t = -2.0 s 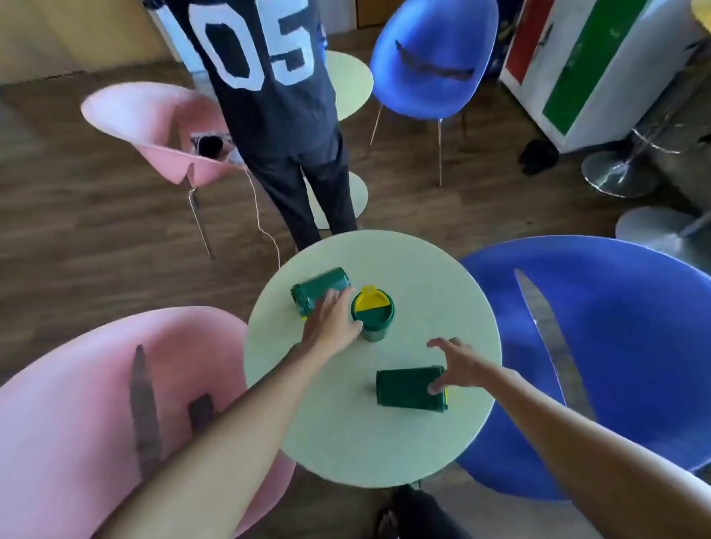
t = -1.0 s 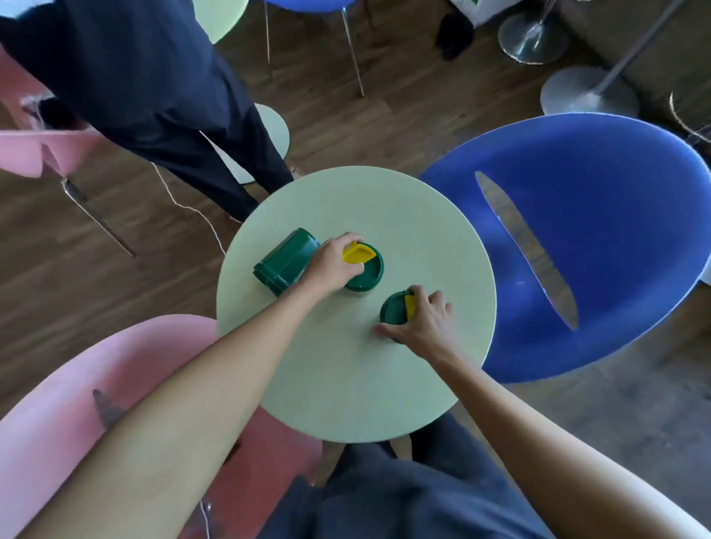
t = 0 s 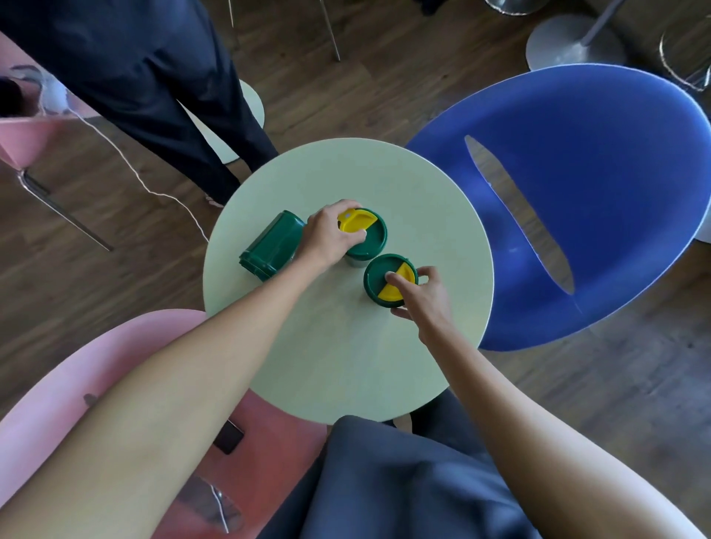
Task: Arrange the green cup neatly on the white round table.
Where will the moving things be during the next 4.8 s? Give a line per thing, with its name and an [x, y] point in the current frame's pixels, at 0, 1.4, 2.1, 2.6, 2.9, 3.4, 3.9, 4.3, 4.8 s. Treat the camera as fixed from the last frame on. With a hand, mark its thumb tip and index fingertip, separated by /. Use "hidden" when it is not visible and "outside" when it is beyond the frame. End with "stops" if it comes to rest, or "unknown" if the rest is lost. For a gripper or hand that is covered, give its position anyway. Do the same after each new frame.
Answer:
green cup with yellow lid flap: [272, 244] [281, 236] [275, 248] [296, 262] [291, 265] [325, 279] [334, 283] [334, 281] [344, 285]
left hand: [363, 231]/[359, 208] [288, 227]/[278, 223] [286, 262]/[249, 255] [312, 290]/[307, 238] [297, 265]/[271, 243] [330, 278]/[308, 263] [343, 280]/[316, 271] [344, 278]/[315, 266] [331, 247]/[329, 236]
right hand: [387, 274]/[411, 272] [386, 274]/[407, 279] [386, 277]/[406, 280] [386, 276]/[405, 280] [385, 277]/[404, 280] [385, 277]/[405, 280] [386, 277]/[405, 282] [388, 278]/[405, 282] [429, 255]/[428, 263]

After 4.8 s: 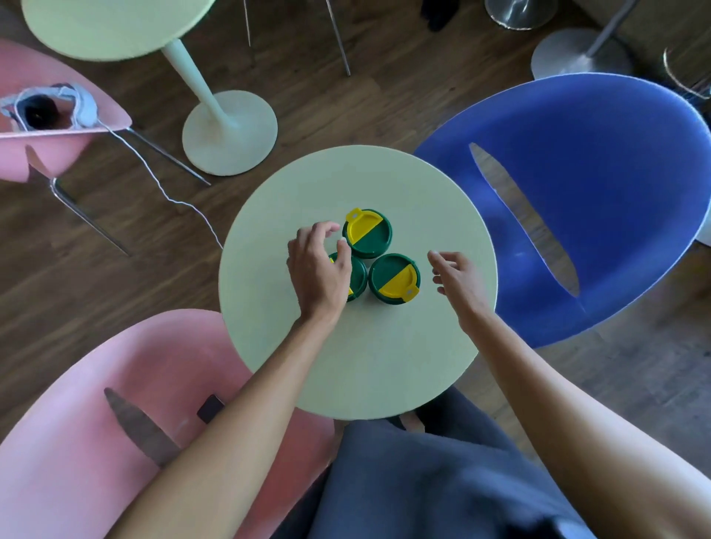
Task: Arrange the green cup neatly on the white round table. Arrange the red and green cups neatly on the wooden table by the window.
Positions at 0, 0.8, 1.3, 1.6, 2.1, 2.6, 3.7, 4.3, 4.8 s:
left hand: [339, 241]/[338, 232] outside outside outside outside outside outside outside outside
right hand: [432, 251]/[431, 260] outside outside outside outside outside outside outside outside

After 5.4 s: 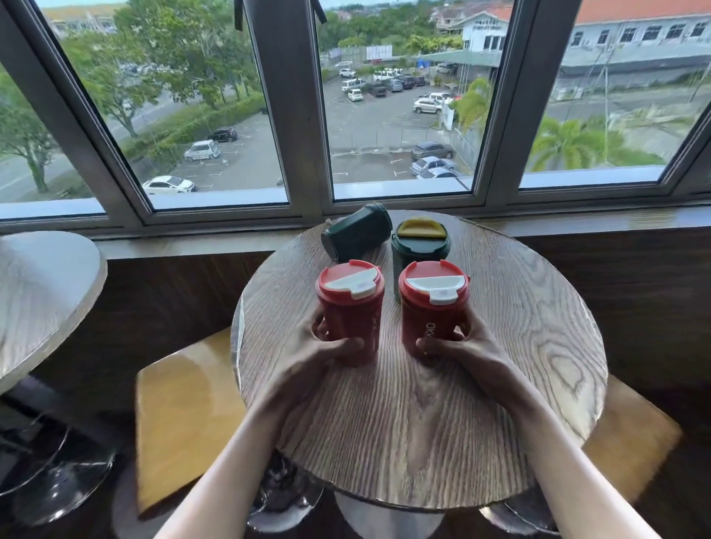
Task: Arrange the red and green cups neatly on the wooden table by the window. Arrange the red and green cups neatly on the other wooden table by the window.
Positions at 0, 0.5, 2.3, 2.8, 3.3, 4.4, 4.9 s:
red cup with white lid flap: [432, 307] [432, 308] [432, 301] [431, 300] [431, 300] [402, 349] hidden
green cup with yellow lid flap: [357, 232] [357, 232] hidden hidden [360, 245] [316, 287] hidden

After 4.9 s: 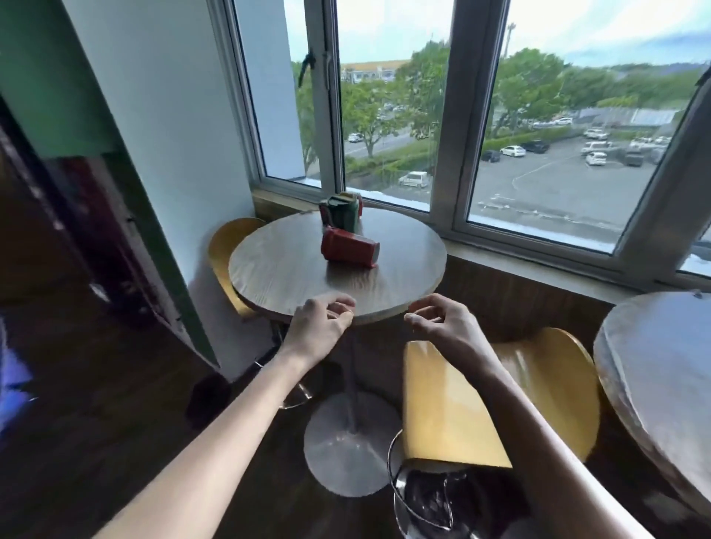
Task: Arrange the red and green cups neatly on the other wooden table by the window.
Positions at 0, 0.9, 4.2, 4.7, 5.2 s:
red cup with white lid flap: [350, 248] [337, 247] hidden hidden [338, 234]
red cup with white lid flap: [327, 211] [327, 211] hidden hidden [309, 223]
left hand: [348, 314]/[356, 307] [306, 208]/[312, 205] unknown
right hand: [407, 318]/[408, 314] [331, 260]/[351, 234] unknown

